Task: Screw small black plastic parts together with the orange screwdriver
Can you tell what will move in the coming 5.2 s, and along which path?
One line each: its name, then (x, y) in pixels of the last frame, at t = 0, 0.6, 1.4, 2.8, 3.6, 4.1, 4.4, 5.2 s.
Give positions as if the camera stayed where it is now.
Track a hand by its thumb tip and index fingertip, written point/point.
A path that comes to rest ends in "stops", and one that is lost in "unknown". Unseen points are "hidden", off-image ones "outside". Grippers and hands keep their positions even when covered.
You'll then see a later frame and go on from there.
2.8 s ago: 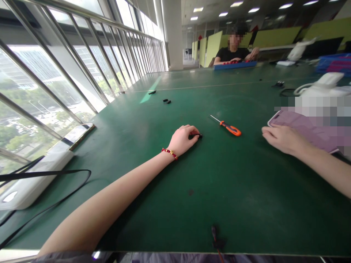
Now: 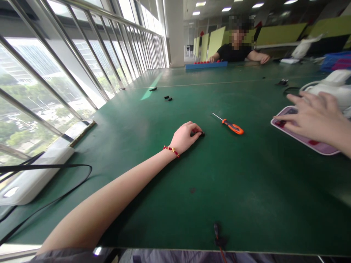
orange and black screwdriver: (232, 126) (232, 126) (232, 126) (218, 102) (216, 105) (218, 107) stops
left hand: (199, 134)/(201, 134) (200, 134)/(201, 134) (199, 134)/(201, 134) (199, 135)/(200, 135) (198, 136)/(201, 135) (198, 136)/(201, 135) (205, 136)/(204, 128) (239, 189)/(226, 194)
right hand: (280, 122)/(277, 119) (249, 126)/(237, 123) (256, 118)/(263, 120) (215, 92)/(222, 94) (209, 93)/(218, 100) (215, 97)/(216, 97) (212, 98)/(216, 99) (211, 98)/(216, 99)

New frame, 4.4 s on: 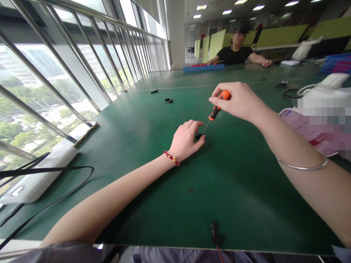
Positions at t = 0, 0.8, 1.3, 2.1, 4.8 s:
left hand: (204, 138)/(203, 130) (235, 189)/(223, 194) (203, 141)/(203, 136) (197, 140)/(202, 132) unknown
right hand: (211, 101)/(214, 102) (209, 101)/(214, 102) (208, 102)/(213, 102) (212, 107)/(209, 96) unknown

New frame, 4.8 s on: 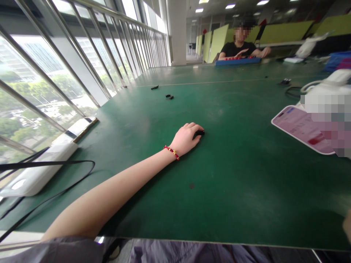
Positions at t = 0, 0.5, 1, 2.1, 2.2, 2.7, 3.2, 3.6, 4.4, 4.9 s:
small black plastic part: hidden (198, 132) (196, 132) (200, 131) (200, 131) (199, 130) (199, 131) (200, 132) (111, 119) (102, 130)

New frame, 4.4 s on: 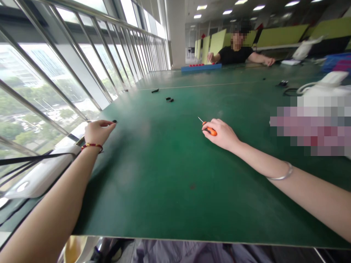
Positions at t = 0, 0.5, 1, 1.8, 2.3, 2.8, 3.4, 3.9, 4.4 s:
orange and black screwdriver: (208, 128) (208, 129) (208, 130) (210, 135) (223, 132) (223, 135) (223, 135) (223, 119) (205, 107)
small black plastic part: (114, 122) (104, 133) (104, 132) (157, 123) (193, 126) (193, 129) (194, 129) (195, 129) (197, 132)
left hand: (118, 127)/(114, 126) (102, 130)/(99, 130) (104, 133)/(100, 131) (160, 126)/(158, 124) (194, 129)/(196, 128) (193, 131)/(195, 130) (194, 131)/(196, 131) (197, 131)/(198, 130) (199, 133)/(199, 133)
right hand: (205, 133)/(204, 132) (205, 134)/(203, 133) (205, 135)/(203, 134) (207, 140)/(204, 136) (216, 135)/(220, 132) (216, 138)/(220, 136) (216, 135)/(220, 136) (214, 116)/(222, 121) (197, 96)/(205, 100)

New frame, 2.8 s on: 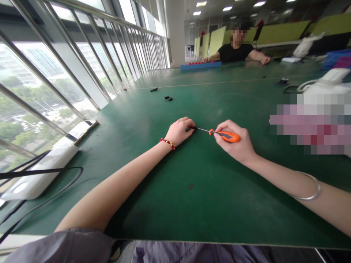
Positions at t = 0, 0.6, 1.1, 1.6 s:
orange and black screwdriver: (222, 134) (222, 134) (222, 118) (204, 105)
right hand: (215, 137)/(219, 135) (214, 135)/(219, 135) (213, 115)/(221, 120) (195, 95)/(203, 98)

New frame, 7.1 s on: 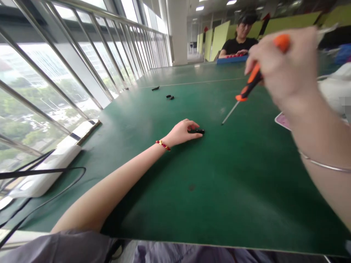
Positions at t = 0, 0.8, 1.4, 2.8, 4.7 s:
orange and black screwdriver: (251, 85) (220, 105) (219, 105) (215, 104) hidden
left hand: (202, 136)/(199, 130) (200, 134)/(201, 133) (200, 134)/(201, 133) (201, 135)/(201, 134) (202, 144)/(203, 142)
right hand: (240, 60)/(241, 78) (214, 89)/(220, 100) (213, 89)/(220, 101) (209, 102)/(214, 96) unknown

